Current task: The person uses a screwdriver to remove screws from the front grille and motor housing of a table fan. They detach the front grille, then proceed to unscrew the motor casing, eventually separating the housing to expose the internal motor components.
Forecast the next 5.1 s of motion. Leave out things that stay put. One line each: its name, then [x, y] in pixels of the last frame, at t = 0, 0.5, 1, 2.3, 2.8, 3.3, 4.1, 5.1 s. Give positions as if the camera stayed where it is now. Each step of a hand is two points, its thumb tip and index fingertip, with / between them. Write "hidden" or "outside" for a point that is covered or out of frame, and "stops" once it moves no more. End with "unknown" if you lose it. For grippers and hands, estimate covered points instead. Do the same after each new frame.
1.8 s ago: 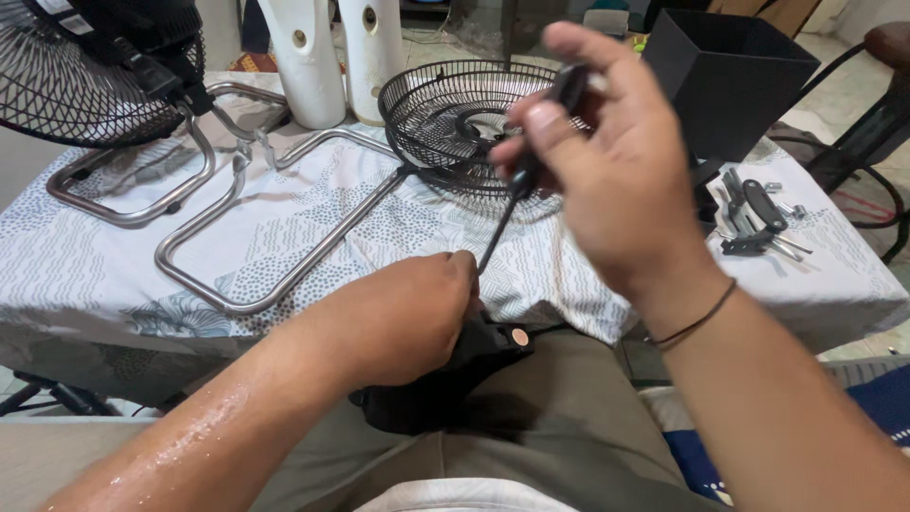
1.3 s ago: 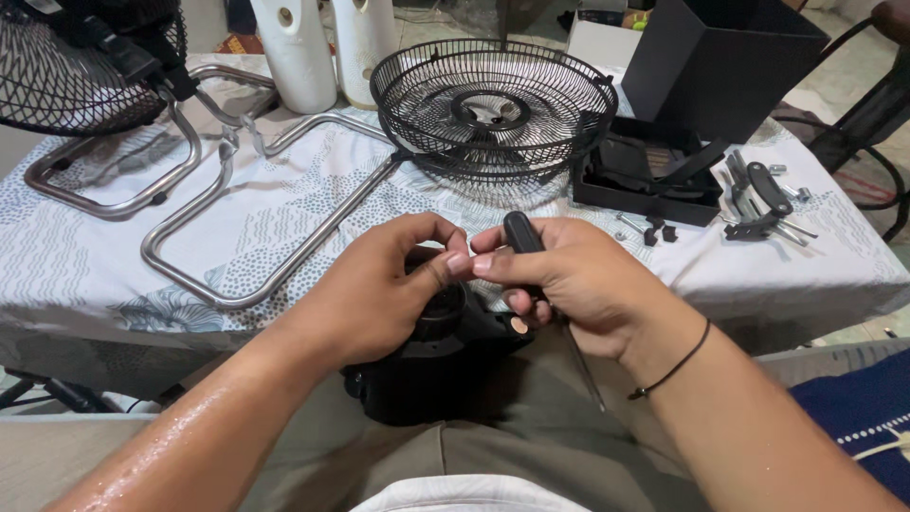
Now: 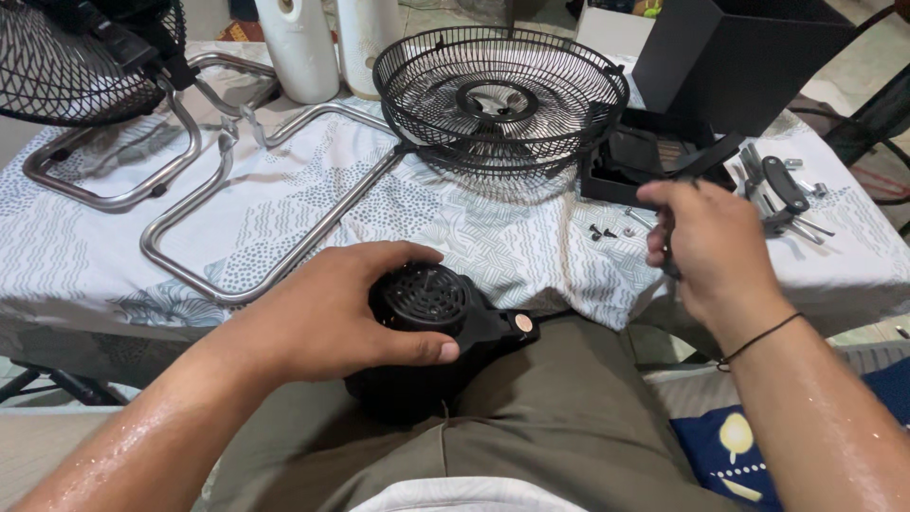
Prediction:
black-handled screwdriver: [671, 249] [555, 234] [542, 234] [500, 223] [519, 238] [518, 210] [501, 225] [507, 228]
black fan motor housing: [429, 330] [448, 334] [446, 333] [442, 329] [442, 331] [448, 333] [434, 343] [426, 344]
left hand: [446, 355]/[435, 260] [475, 371]/[455, 276] [475, 367]/[457, 271] [466, 363]/[449, 275] [469, 362]/[454, 268] [469, 357]/[465, 286] [464, 335]/[451, 316] [449, 332]/[455, 304]
right hand: [653, 187]/[640, 195] [640, 94]/[613, 144] [608, 102]/[583, 156] [509, 128]/[517, 139] [542, 112]/[501, 130] [579, 118]/[542, 109] [518, 174]/[497, 111] [526, 158]/[515, 113]

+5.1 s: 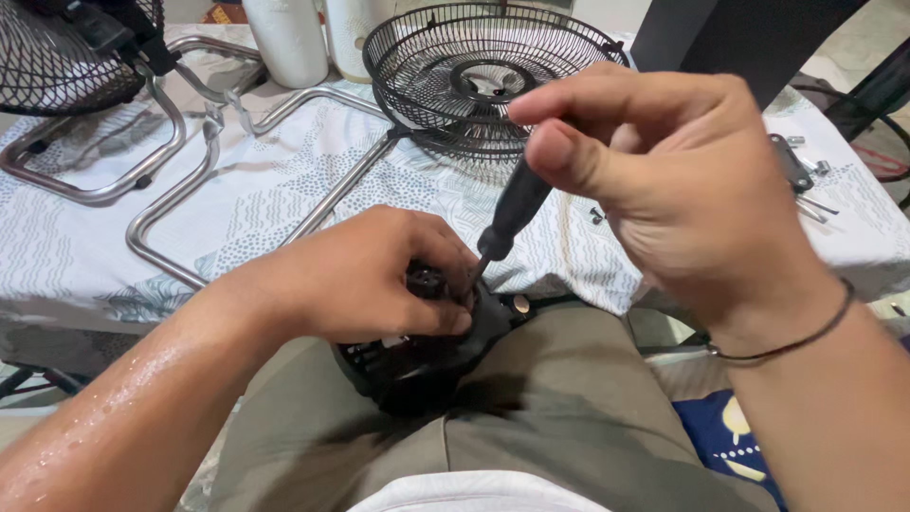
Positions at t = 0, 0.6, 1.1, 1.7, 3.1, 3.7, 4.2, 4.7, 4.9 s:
black-handled screwdriver: [509, 218] [497, 203] [507, 206] [496, 200] [501, 185] [503, 186] [501, 190] [496, 189] [505, 201]
left hand: [450, 326]/[455, 298] [457, 326]/[454, 299] [460, 330]/[465, 309] [464, 329]/[468, 301] [465, 322]/[473, 300] [466, 319]/[464, 285] [466, 321]/[464, 293] [456, 342]/[463, 303] [441, 318]/[460, 297]
right hand: [528, 143]/[515, 96] [547, 143]/[518, 101] [534, 135]/[513, 93] [529, 125]/[501, 81] [519, 113]/[502, 66] [518, 114]/[510, 79] [517, 134]/[499, 71] [533, 130]/[498, 69] [517, 141]/[498, 82]

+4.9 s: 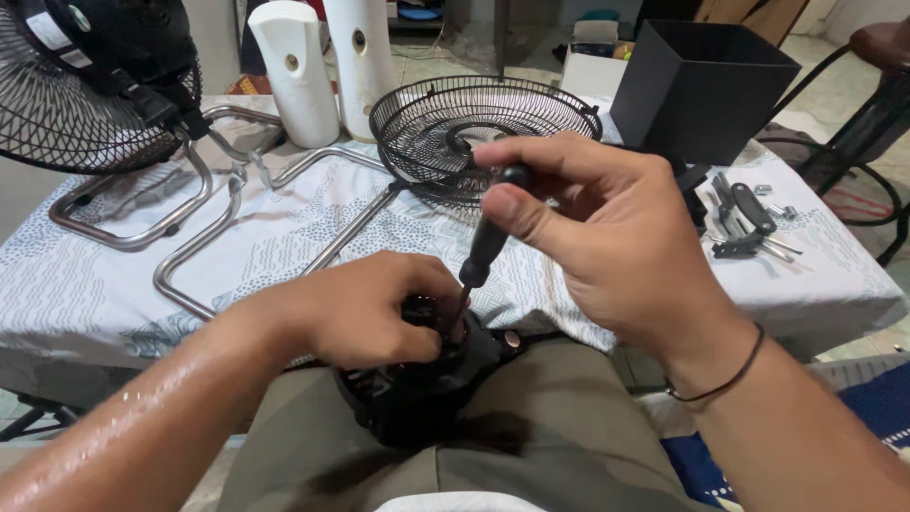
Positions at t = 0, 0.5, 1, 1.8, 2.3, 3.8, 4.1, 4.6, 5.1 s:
black-handled screwdriver: [485, 249] [498, 245] [506, 259] [500, 247] [501, 240] [614, 303] [540, 310] [548, 322] [544, 333]
black fan motor housing: [424, 373] [424, 371] [422, 376] [421, 371] [421, 371] [439, 355] [424, 338] [432, 322] [451, 342]
left hand: [432, 354]/[451, 334] [446, 360]/[459, 339] [449, 372]/[467, 355] [456, 357]/[467, 332] [451, 351]/[459, 344] [426, 421]/[404, 311] [372, 394]/[417, 276] [366, 320]/[405, 219] [393, 320]/[399, 261]
right hand: [492, 200]/[477, 151] [532, 198]/[505, 144] [526, 203]/[515, 168] [511, 190]/[493, 152] [505, 191]/[493, 130] [546, 270]/[543, 266] [489, 326]/[473, 302] [479, 350]/[473, 328] [457, 369]/[521, 383]

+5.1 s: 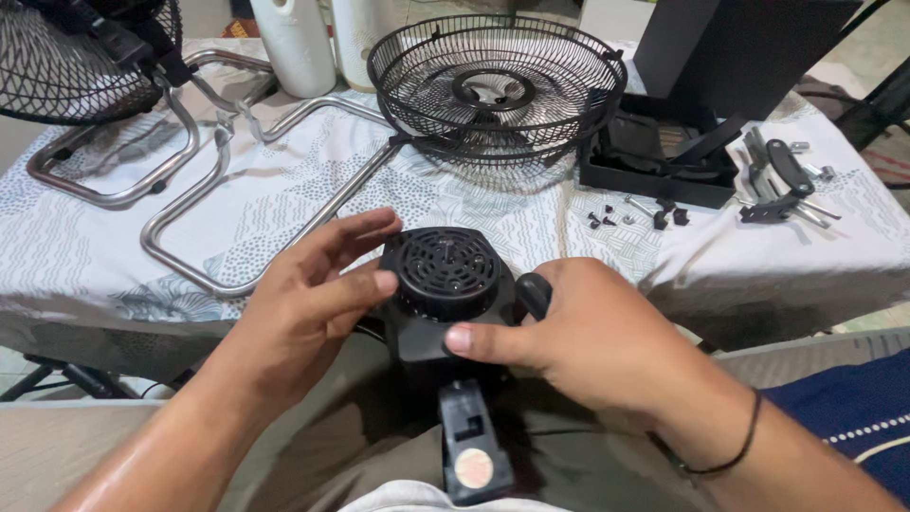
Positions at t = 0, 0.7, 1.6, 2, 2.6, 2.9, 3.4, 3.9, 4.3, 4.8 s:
black-handled screwdriver: [547, 306] [586, 373] [618, 267] [601, 279] [546, 280] [543, 274] [530, 276] [521, 258] [567, 258] [549, 244]
black fan motor housing: [448, 313] [433, 293] [475, 350] [459, 338] [457, 339] [455, 343] [451, 341] [447, 354] [454, 354] [444, 345]
left hand: [385, 289]/[393, 225] [441, 270]/[439, 183] [474, 387]/[521, 296] [471, 375]/[500, 291] [463, 375]/[490, 304] [456, 379]/[482, 313] [455, 370]/[480, 306] [473, 377]/[494, 316] [490, 395]/[482, 323] [471, 381]/[486, 321]
right hand: [452, 342]/[521, 357] [482, 295]/[494, 323] [726, 136]/[702, 239] [698, 173]/[671, 260] [585, 204]/[557, 249] [561, 168]/[537, 226] [561, 168]/[542, 169] [554, 201]/[528, 157] [647, 172]/[627, 189] [616, 119]/[580, 159]

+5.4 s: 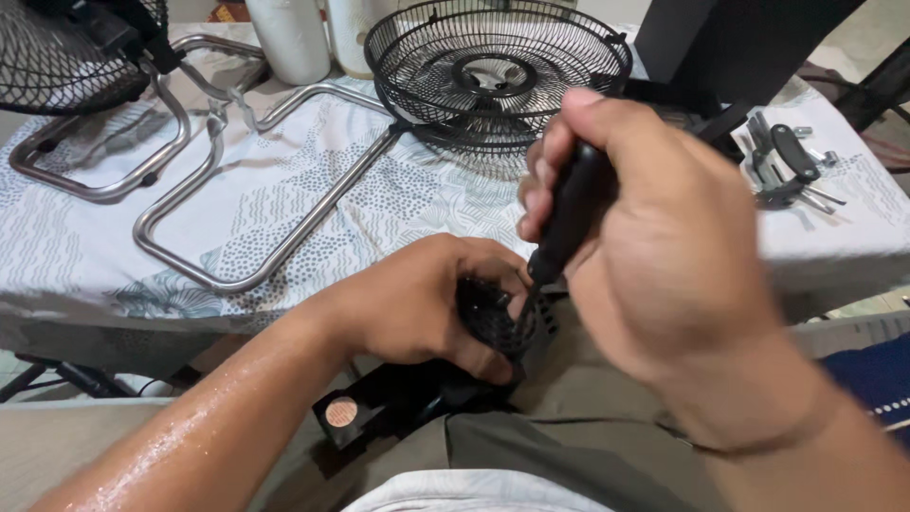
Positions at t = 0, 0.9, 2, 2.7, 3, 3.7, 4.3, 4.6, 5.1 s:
black-handled screwdriver: [560, 235] [582, 248] [599, 282] [602, 265] [596, 254] [606, 254] [605, 259] [633, 272] [629, 267]
black fan motor housing: [476, 338] [478, 355] [476, 354] [477, 349] [477, 348] [480, 347] [479, 363] [482, 350] [479, 351]
left hand: [493, 383]/[507, 319] [523, 369]/[520, 325] [522, 374]/[510, 334] [522, 370]/[510, 330] [523, 373]/[511, 332] [524, 359]/[518, 330] [521, 362]/[529, 337] [514, 385]/[523, 330] [513, 382]/[520, 329]
right hand: [594, 95]/[565, 145] [617, 148]/[591, 182] [618, 83]/[640, 193] [666, 137]/[635, 179] [680, 140]/[662, 178] [683, 92]/[664, 160] [733, 107]/[644, 167] [794, 96]/[704, 199] [776, 113]/[693, 192]

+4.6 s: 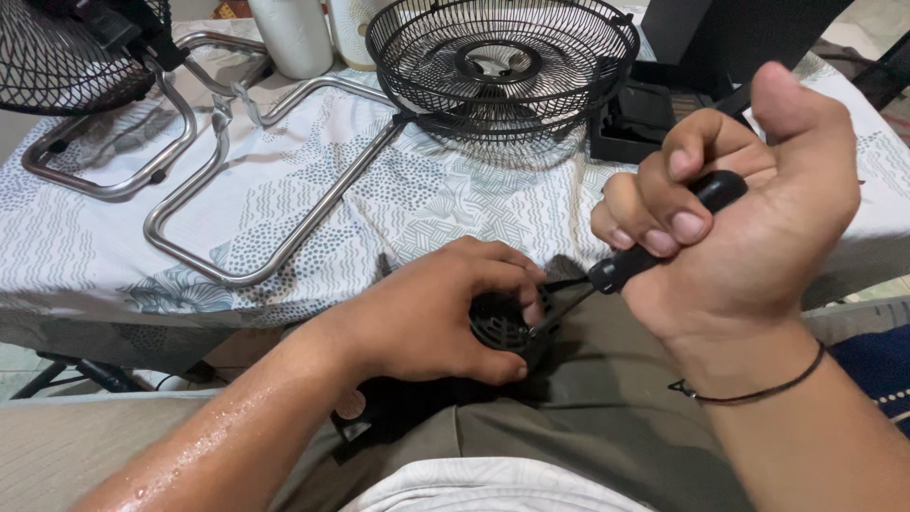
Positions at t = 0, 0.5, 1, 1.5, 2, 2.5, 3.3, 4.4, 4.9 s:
black-handled screwdriver: [633, 260] [629, 255] [607, 249] [598, 247] [606, 230] [585, 229] [527, 202] [515, 204] [517, 210]
black fan motor housing: [483, 341] [481, 342] [477, 339] [476, 352] [467, 361] [471, 357] [442, 332] [443, 336] [446, 346]
left hand: [516, 375]/[525, 321] [515, 373]/[521, 320] [513, 373]/[516, 321] [518, 342]/[531, 314] [532, 350]/[522, 326] [523, 351]/[525, 327] [484, 330]/[469, 303] [474, 321]/[493, 293] [475, 328]/[487, 305]
right hand: [795, 77]/[704, 184] [776, 94]/[692, 177] [701, 103]/[642, 153] [641, 148]/[635, 174] [700, 152]/[647, 138] [659, 133]/[613, 120] [583, 146]/[548, 82] [526, 109]/[507, 75] [517, 140]/[510, 97]

